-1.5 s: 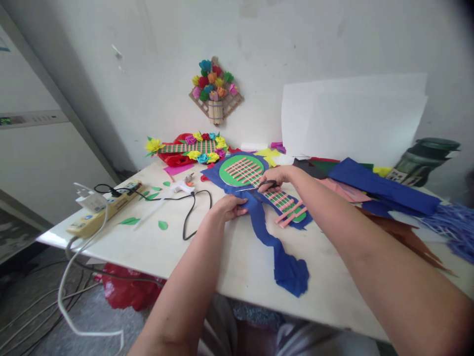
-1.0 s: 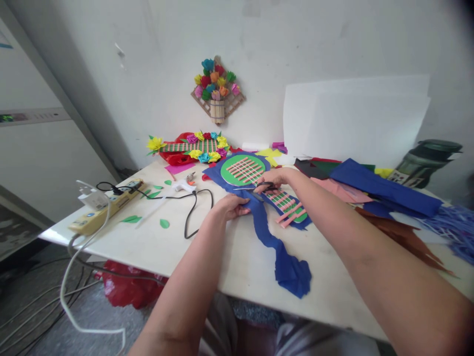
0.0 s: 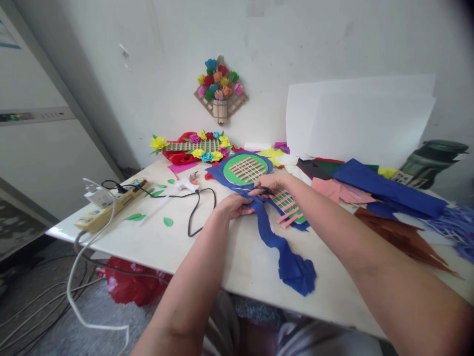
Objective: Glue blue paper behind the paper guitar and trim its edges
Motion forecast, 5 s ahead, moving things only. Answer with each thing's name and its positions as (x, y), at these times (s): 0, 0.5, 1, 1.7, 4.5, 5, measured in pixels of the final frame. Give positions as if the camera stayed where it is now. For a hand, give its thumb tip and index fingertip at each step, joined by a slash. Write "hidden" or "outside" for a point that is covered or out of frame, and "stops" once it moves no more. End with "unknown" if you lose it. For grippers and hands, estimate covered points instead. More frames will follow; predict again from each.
black-handled scissors: (253, 190) (250, 192) (250, 194) (255, 195) (286, 172) (277, 182)
long blue paper strip: (279, 243) (279, 244) (279, 244) (261, 239) (242, 250) (244, 252)
left hand: (253, 201)/(258, 197) (254, 201)/(259, 197) (254, 202)/(259, 194) (229, 199)/(229, 191) (237, 177)/(235, 175) unknown
right hand: (247, 198)/(260, 196) (243, 198)/(256, 197) (239, 199)/(252, 197) (242, 198)/(254, 200) (279, 181)/(285, 177) (268, 188)/(275, 188)

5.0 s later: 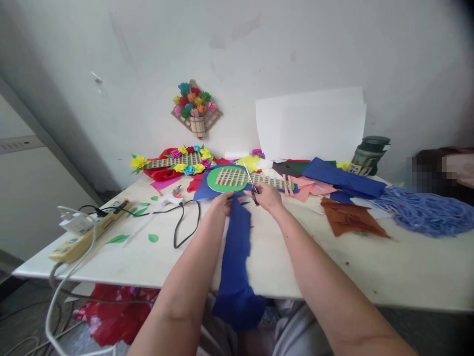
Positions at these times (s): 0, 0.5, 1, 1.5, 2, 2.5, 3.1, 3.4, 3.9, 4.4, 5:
black-handled scissors: (253, 186) (259, 200) (253, 197) (250, 197) (249, 196) (248, 197) (247, 198) (247, 197) (247, 198) (244, 199) (243, 200)
right hand: (245, 192)/(252, 191) (256, 201)/(262, 207) (250, 198)/(253, 204) (247, 200)/(252, 203) (246, 201)/(252, 202) (245, 203)/(252, 203) (244, 205)/(251, 202) (244, 204)/(250, 202) (245, 206)/(251, 203) (240, 207)/(249, 203) (239, 207)/(247, 205)

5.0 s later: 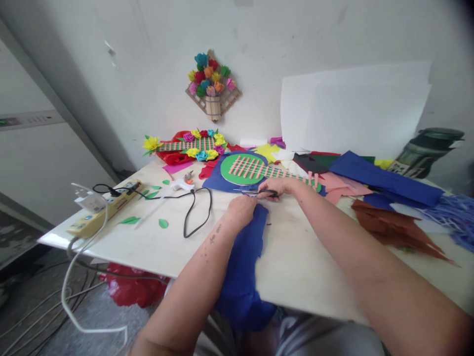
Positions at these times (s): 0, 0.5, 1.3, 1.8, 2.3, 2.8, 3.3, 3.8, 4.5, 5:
black-handled scissors: (259, 193) (256, 191) (254, 193) (249, 193) (248, 194) (248, 193) (247, 192) (245, 191) (241, 191) (241, 191)
long blue paper strip: (243, 261) (234, 259) (230, 257) (229, 257) (228, 258) (233, 262) (234, 257) stops
left hand: (253, 205)/(255, 207) (250, 208)/(253, 210) (244, 210)/(249, 211) (242, 211)/(249, 214) (241, 211)/(247, 215) (229, 189)/(228, 193) (230, 190)/(231, 187) stops
right hand: (255, 201)/(263, 198) (250, 199)/(259, 198) (250, 201)/(259, 198) (245, 201)/(256, 197) (242, 202)/(255, 198) (239, 200)/(253, 198) (238, 199)/(251, 198) (237, 199)/(250, 197) (233, 197)/(246, 197) (233, 199)/(245, 198)

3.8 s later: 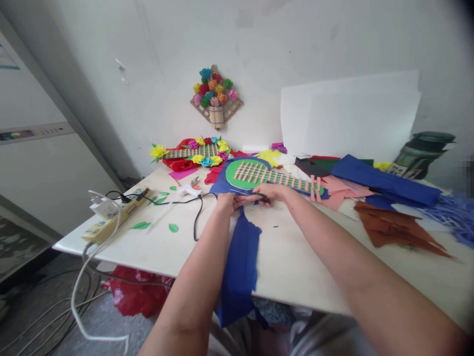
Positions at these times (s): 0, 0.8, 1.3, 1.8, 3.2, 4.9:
black-handled scissors: (251, 195) (248, 195) (247, 194) (244, 195) (243, 198) (234, 198)
long blue paper strip: (241, 260) (242, 261) (242, 261) (241, 262) (241, 265) (237, 269)
left hand: (237, 195)/(238, 191) (234, 197)/(238, 192) (234, 196)/(237, 192) (234, 196)/(238, 192) (227, 191)/(227, 189) (226, 192)/(226, 193)
right hand: (244, 202)/(256, 201) (240, 201)/(252, 200) (240, 202)/(251, 201) (235, 197)/(247, 201) (234, 197)/(241, 203) (222, 189)/(231, 200)

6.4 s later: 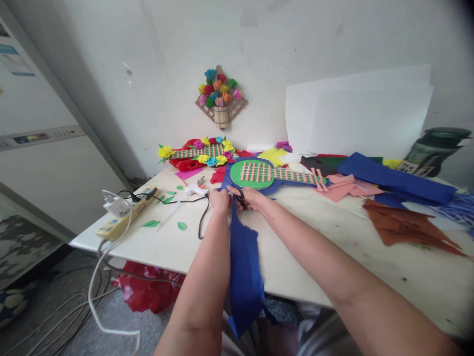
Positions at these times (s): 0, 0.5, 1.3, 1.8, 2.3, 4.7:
black-handled scissors: (238, 197) (236, 196) (232, 194) (230, 192) (227, 190) (279, 194)
right hand: (227, 186)/(234, 197) (224, 185)/(233, 196) (221, 182)/(229, 192) (219, 179)/(225, 190) (217, 177)/(224, 186) (277, 202)/(280, 196)

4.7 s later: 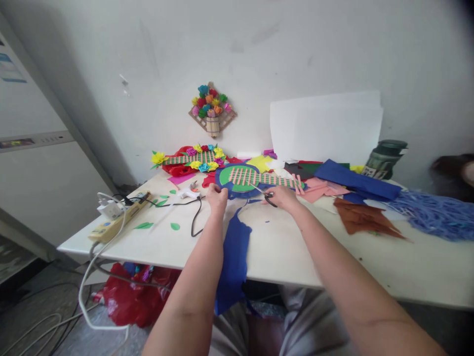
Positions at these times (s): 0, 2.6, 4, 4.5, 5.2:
black-handled scissors: (264, 195) hidden (268, 211) stops
green paper guitar with blue backing: (254, 179) (258, 180) (256, 178) (256, 177) (262, 158)
long blue paper strip: (235, 254) (268, 190) (350, 201) stops
left hand: (224, 190)/(222, 188) (268, 183)/(276, 185) unknown
right hand: (263, 202)/(265, 197) (262, 182)/(263, 188) (271, 185)/(269, 189) (271, 192)/(265, 188) (259, 175)/(257, 181)

